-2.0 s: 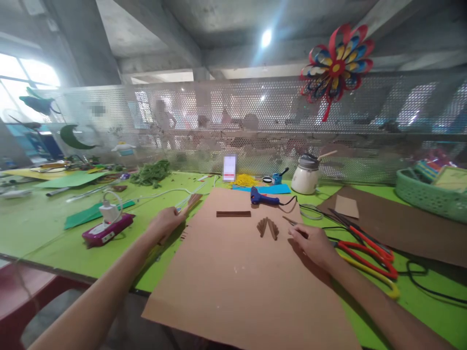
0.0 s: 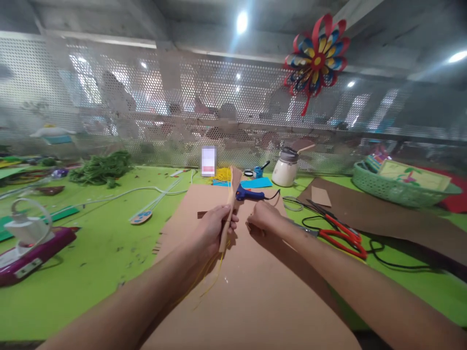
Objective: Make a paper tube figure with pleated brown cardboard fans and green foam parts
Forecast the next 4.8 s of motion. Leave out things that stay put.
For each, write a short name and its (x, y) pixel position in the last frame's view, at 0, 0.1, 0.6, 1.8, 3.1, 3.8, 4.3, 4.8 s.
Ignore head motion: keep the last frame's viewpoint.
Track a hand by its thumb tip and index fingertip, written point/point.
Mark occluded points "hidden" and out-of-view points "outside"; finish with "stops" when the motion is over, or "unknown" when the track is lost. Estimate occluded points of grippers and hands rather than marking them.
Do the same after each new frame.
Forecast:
brown paper tube with pleated top and yellow string: (228, 214) (229, 215) (231, 215) (243, 207) (249, 210) (243, 211) (223, 202) (224, 201)
small pleated brown cardboard fan: hidden hidden (252, 207) (267, 197) (253, 207) (240, 192) (217, 179) (218, 179)
blue hot glue gun: (249, 195) (249, 195) (249, 195) (249, 195) (249, 195) (249, 195) (242, 193) (256, 182)
left hand: (232, 209)/(234, 214) (231, 209)/(233, 214) (232, 209)/(234, 215) (248, 215)/(248, 221) (253, 216)/(255, 225) (245, 211)/(247, 215) (226, 197)/(229, 198) (227, 198)/(229, 199)
right hand: (249, 216)/(253, 214) (249, 215)/(251, 212) (254, 198)/(252, 205) (271, 195)/(268, 199) (258, 202)/(253, 207) (276, 189)/(269, 195) (243, 196)/(243, 190) (255, 183)/(255, 181)

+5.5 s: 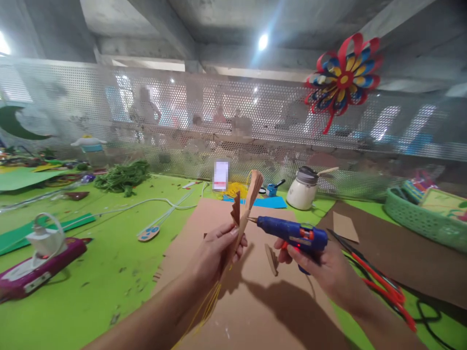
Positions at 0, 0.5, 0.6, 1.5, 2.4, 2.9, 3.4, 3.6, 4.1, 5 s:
brown paper tube with pleated top and yellow string: (240, 231) (243, 234) (243, 235) (247, 231) (246, 234) (246, 235) stops
small pleated brown cardboard fan: (236, 209) (242, 212) (242, 213) (243, 215) stops
blue hot glue gun: (293, 234) (293, 239) (295, 239) (291, 246) (291, 244) (289, 245) (289, 245) (290, 245) (291, 244) (287, 246)
left hand: (242, 231)/(246, 236) (243, 232)/(239, 224) (244, 232)/(239, 228) (247, 232)/(239, 237) stops
right hand: (288, 246)/(280, 246) (287, 255)/(283, 258) (288, 254)/(284, 260) (285, 261)/(279, 256) (286, 257)/(285, 260) (285, 258)/(281, 256) (286, 261)/(283, 260) (286, 260)/(281, 256) stops

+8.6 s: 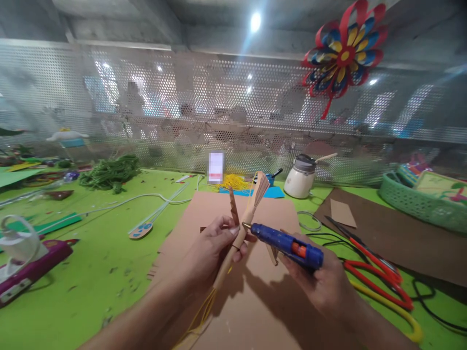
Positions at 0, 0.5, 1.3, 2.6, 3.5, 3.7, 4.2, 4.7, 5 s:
brown paper tube with pleated top and yellow string: (240, 236) (240, 235) (241, 235) (236, 227) (250, 240) (255, 238) (261, 240) stops
small pleated brown cardboard fan: (233, 209) (233, 208) (236, 210) (224, 203) (239, 214) (251, 219) (281, 228) (285, 223) (286, 223)
blue hot glue gun: (287, 245) (290, 245) (287, 244) (262, 212) (259, 225) stops
left hand: (245, 229)/(235, 230) (244, 229)/(234, 231) (245, 231)/(233, 230) (235, 224)/(233, 223) (251, 236)/(242, 236) (255, 240)/(246, 242) (262, 248)/(256, 250) (267, 249)/(255, 248) (266, 249)/(254, 247)
right hand: (284, 257)/(279, 247) (285, 256)/(280, 247) (284, 257)/(278, 248) (266, 218)/(265, 213) (276, 230)/(273, 236) (261, 247)/(262, 238) (268, 244)/(270, 245) (273, 236)/(272, 234) (273, 236)/(272, 238)

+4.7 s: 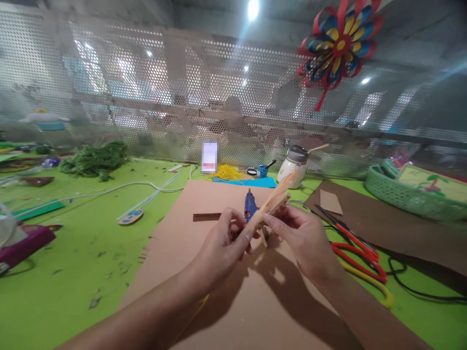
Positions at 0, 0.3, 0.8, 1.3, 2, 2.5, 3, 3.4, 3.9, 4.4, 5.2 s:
brown paper tube with pleated top and yellow string: (253, 224) (254, 223) (253, 225) (252, 225) (252, 225) (246, 225) (244, 226) (245, 223) (241, 223) (242, 225) (242, 227)
small pleated brown cardboard fan: (276, 205) (276, 205) (276, 205) (274, 208) (274, 205) (248, 198) (243, 197) (239, 195) (234, 193) (238, 196) (241, 198)
left hand: (258, 229)/(246, 229) (257, 229)/(245, 229) (258, 231)/(246, 230) (258, 227)/(246, 232) (258, 226)/(245, 228) (243, 222)/(238, 223) (241, 222)/(240, 225) (241, 225)/(242, 226) (236, 222)/(239, 225) (237, 224)/(239, 226) (238, 224)/(244, 219)
right hand: (264, 217)/(263, 216) (264, 217)/(263, 220) (262, 218)/(265, 224) (260, 220)/(264, 228) (260, 221)/(266, 231) (265, 218)/(268, 236) (258, 226)/(257, 243) (259, 224)/(259, 241) (257, 225)/(257, 241) (256, 229)/(258, 244) (256, 230)/(258, 246)

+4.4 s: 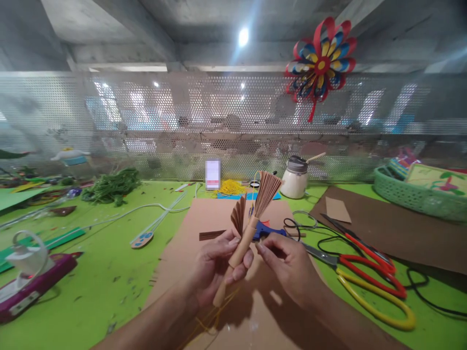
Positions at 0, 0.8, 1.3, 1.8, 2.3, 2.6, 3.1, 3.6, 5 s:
brown paper tube with pleated top and yellow string: (244, 243) (245, 245) (242, 242) (242, 239) (245, 239) (243, 239) (238, 238) (232, 230) (226, 219)
small pleated brown cardboard fan: (239, 215) (242, 217) (236, 215) (235, 213) (237, 211) (234, 212) (229, 208) (222, 205) (220, 199)
left hand: (240, 243)/(241, 244) (240, 243)/(246, 237) (233, 238)/(238, 243) (245, 252)/(246, 243) (245, 246)/(247, 242) (246, 247)/(246, 243) (242, 236)/(248, 238) (237, 229)/(242, 231) (233, 221)/(235, 220)
right hand: (258, 246)/(262, 262) (259, 248)/(263, 263) (257, 248)/(259, 263) (256, 247)/(257, 261) (255, 248)/(255, 261) (257, 246)/(255, 256) (257, 250)/(256, 262) (259, 243)/(263, 256) (281, 219)/(279, 227)

